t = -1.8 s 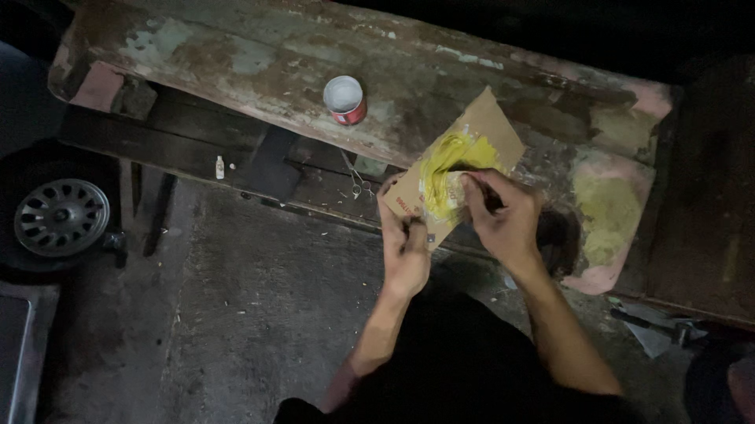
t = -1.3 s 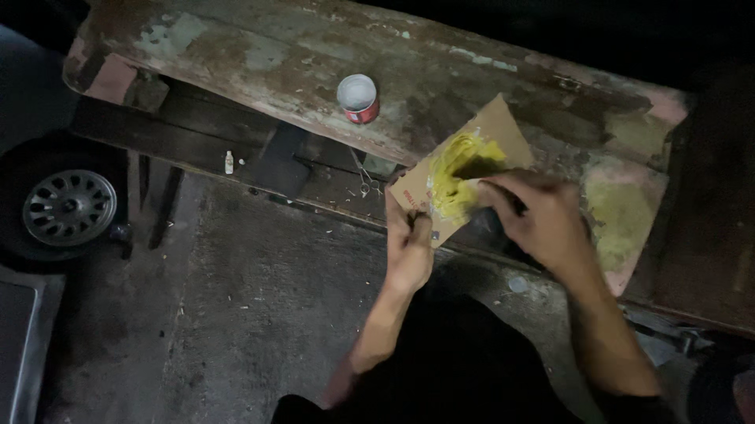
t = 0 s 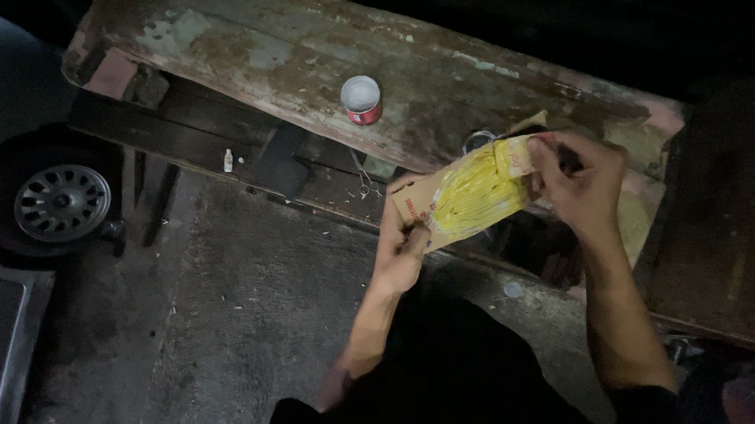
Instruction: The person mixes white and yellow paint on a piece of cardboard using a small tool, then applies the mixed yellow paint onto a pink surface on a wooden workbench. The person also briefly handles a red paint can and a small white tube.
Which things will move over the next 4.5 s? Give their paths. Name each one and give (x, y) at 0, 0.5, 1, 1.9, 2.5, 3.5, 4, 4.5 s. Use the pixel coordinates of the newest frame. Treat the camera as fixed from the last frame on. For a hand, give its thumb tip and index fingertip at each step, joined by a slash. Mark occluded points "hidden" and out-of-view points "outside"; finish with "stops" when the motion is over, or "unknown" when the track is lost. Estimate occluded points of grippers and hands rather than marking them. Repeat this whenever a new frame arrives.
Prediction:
cardboard piece with yellow paint: (472, 191) (469, 196) (472, 191) (466, 216) (468, 196) (481, 191) (472, 191) (471, 182)
small flat spreader: (521, 155) (487, 178) (472, 215) (468, 210) (506, 183) (495, 198) (477, 206) (471, 210)
left hand: (423, 232)/(421, 180) (421, 231)/(424, 177) (423, 231)/(428, 174) (427, 221)/(420, 166) (414, 231)/(419, 179) (429, 232)/(427, 180) (440, 230)/(436, 180) (456, 230)/(440, 180)
right hand: (534, 145)/(530, 142) (497, 170)/(497, 158) (478, 211)/(473, 197) (470, 210)/(459, 195) (526, 182)/(527, 174) (508, 194)/(509, 186) (491, 199)/(490, 194) (493, 202)/(490, 199)

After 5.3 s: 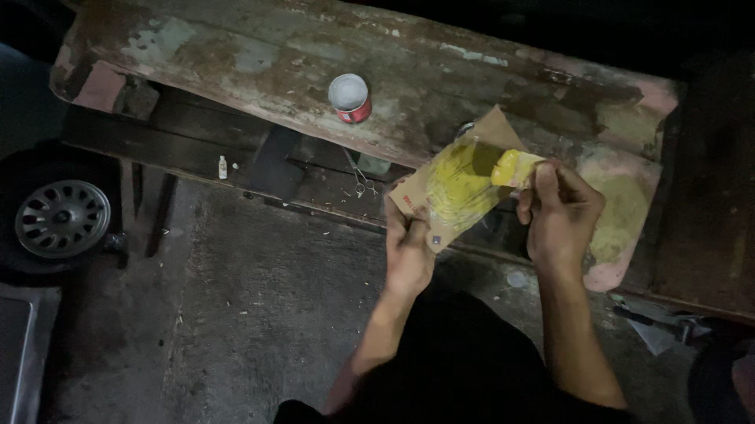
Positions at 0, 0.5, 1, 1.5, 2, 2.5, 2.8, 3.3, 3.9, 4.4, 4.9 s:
cardboard piece with yellow paint: (460, 183) (448, 185) (442, 179) (443, 182) (407, 160) (318, 96) (327, 102) (306, 71) (268, 41) outside outside
small flat spreader: (518, 170) (478, 176) (473, 168) (471, 179) (466, 155) (410, 129) (412, 135) (375, 97) (350, 80) (348, 49) (348, 49)
round metal can lid: (466, 130) (466, 130) (466, 130) (466, 130) (466, 130) (466, 130) (466, 130) (466, 130) (423, 131) (405, 114) (367, 82)
left hand: (426, 214)/(411, 178) (422, 213)/(410, 181) (407, 215)/(396, 183) (410, 218)/(400, 184) (397, 210)/(386, 176) (364, 191)/(354, 161) (359, 179)/(355, 152) (347, 166)/(332, 149) (332, 158)/(330, 149) (317, 149)/(301, 127) (325, 91)/(287, 42)
right hand: (543, 165)/(529, 166) (499, 164)/(492, 148) (512, 164)/(513, 151) (495, 176)/(500, 169) (510, 153)/(512, 149) (502, 153)/(491, 153) (449, 149)/(451, 140) (415, 106)/(416, 98) (404, 144)/(420, 102) (394, 115)/(403, 93) (353, 73)/(360, 49)

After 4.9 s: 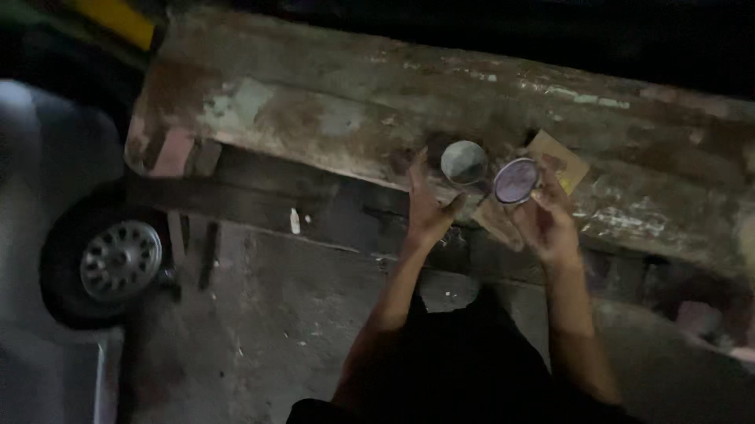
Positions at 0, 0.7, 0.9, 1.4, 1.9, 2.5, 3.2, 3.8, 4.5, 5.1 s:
red paint can: (462, 167) (460, 188) (475, 199) (481, 202) (479, 203) (463, 203) (472, 209) (460, 205) (434, 220) (424, 247)
round metal can lid: (516, 180) (508, 188) (516, 185) (494, 190) (492, 192) (474, 198) (471, 218) (461, 218) (420, 217) (423, 234)
left hand: (466, 192)/(426, 146) (466, 203)/(446, 161) (472, 219)/(457, 171) (480, 223)/(463, 163) (479, 222)/(461, 159) (464, 225)/(450, 163) (441, 184)/(437, 170) (442, 180)/(442, 173) (392, 181)/(419, 191) (366, 259)/(378, 253)
right hand: (534, 193)/(525, 157) (532, 196)/(518, 177) (520, 193)/(520, 173) (479, 211)/(498, 176) (478, 215)/(493, 181) (500, 203)/(511, 157) (496, 173)/(479, 192) (479, 175)/(468, 180) (454, 226)/(455, 191) (410, 278)/(413, 244)

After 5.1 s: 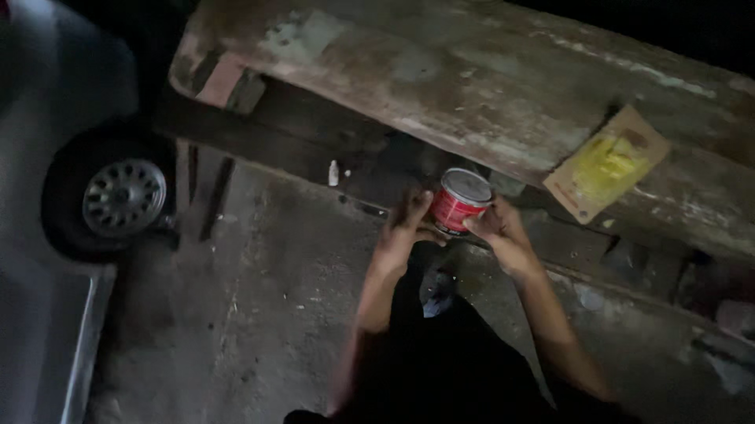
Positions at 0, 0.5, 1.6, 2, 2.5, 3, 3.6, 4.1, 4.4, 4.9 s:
red paint can: (460, 201) (358, 194) (298, 166) (302, 159) stops
round metal can lid: (466, 186) (360, 188) (298, 160) stops
small white tube: (333, 174) (333, 174) (333, 174) (333, 174) (319, 169) (311, 143) (308, 191) (300, 202) stops
tiny white tube cap: (348, 173) (348, 173) (348, 173) (346, 173) (343, 172) (340, 139) (335, 191) (322, 202) stops
left hand: (424, 196)/(431, 194) (339, 218)/(326, 188) (307, 170)/(286, 152) (305, 181)/(299, 179) (328, 177)/(324, 169) (322, 159)/(318, 138) (326, 204)/(327, 181) (315, 214)/(316, 193) (315, 214)/(317, 195) (308, 216)/(308, 195)
right hand: (465, 222)/(468, 189) (354, 217)/(365, 182) (303, 168)/(312, 148) (356, 186)/(357, 171) (357, 189)/(355, 178) (358, 159)/(359, 144) (362, 206)/(362, 183) (350, 214)/(354, 194) (354, 216)/(358, 207) (357, 209)/(356, 204)

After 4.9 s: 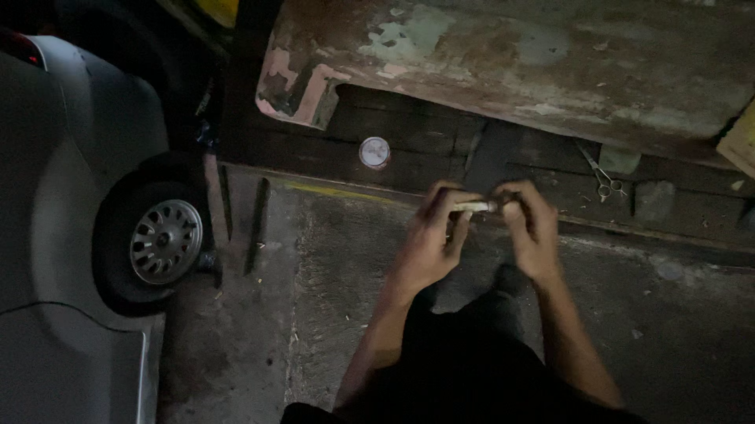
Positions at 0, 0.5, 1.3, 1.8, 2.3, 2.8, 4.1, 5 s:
cardboard piece with yellow paint: (741, 141) (741, 141) (741, 141) (741, 141) (741, 141) (741, 141) outside outside
small white tube: (471, 206) (461, 209) (359, 188) (349, 174) stops
tiny white tube cap: (493, 206) (474, 207) (372, 176) (358, 165) hidden hidden hidden hidden
left hand: (471, 217)/(472, 196) (465, 221)/(466, 202) (372, 193)/(361, 191) (358, 178)/(351, 179) (367, 183)/(353, 179) (494, 227)/(491, 216) (694, 187)/(650, 166) outside
right hand: (511, 204)/(497, 200) (490, 192)/(480, 219) (426, 179)/(416, 194) (393, 177)/(389, 184) (404, 193)/(407, 192) (541, 230)/(531, 220) outside outside

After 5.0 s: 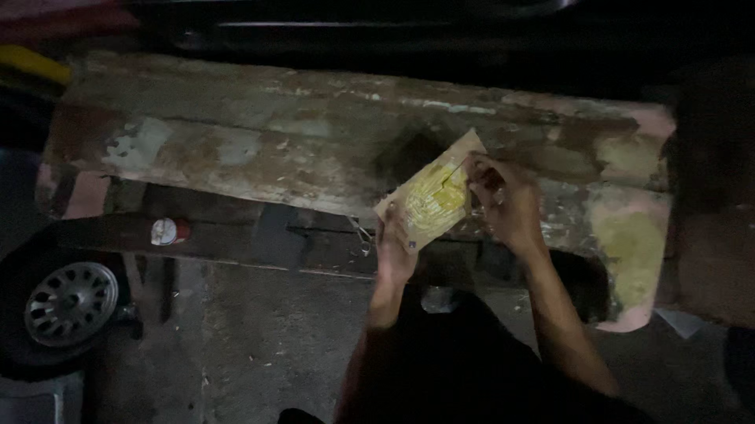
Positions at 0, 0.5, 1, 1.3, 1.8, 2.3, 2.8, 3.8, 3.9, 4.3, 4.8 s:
cardboard piece with yellow paint: (433, 193) (483, 200) (482, 189) (462, 179) (452, 179) (451, 186) (458, 197) (575, 231) (577, 238) (574, 262) (554, 278)
small flat spreader: (460, 175) (524, 199) (539, 184) (521, 170) (489, 169) (477, 175) (510, 183) (684, 276) (688, 280) (664, 279) (656, 269)
left hand: (390, 211)/(398, 194) (452, 232)/(434, 204) (441, 196)/(436, 180) (406, 182)/(427, 172) (398, 183)/(415, 182) (413, 187)/(429, 199) (409, 193)/(422, 195) (513, 249)/(520, 232) (517, 259)/(521, 238) (524, 297)/(521, 268) (506, 309)/(505, 281)
right hand: (473, 187)/(477, 159) (539, 198)/(538, 185) (556, 183)/(557, 168) (538, 164)/(537, 152) (509, 168)/(509, 152) (474, 195)/(465, 185) (535, 188)/(533, 179) (703, 285)/(685, 266) (702, 289)/(685, 269) (678, 287)/(664, 272) (662, 274)/(653, 265)

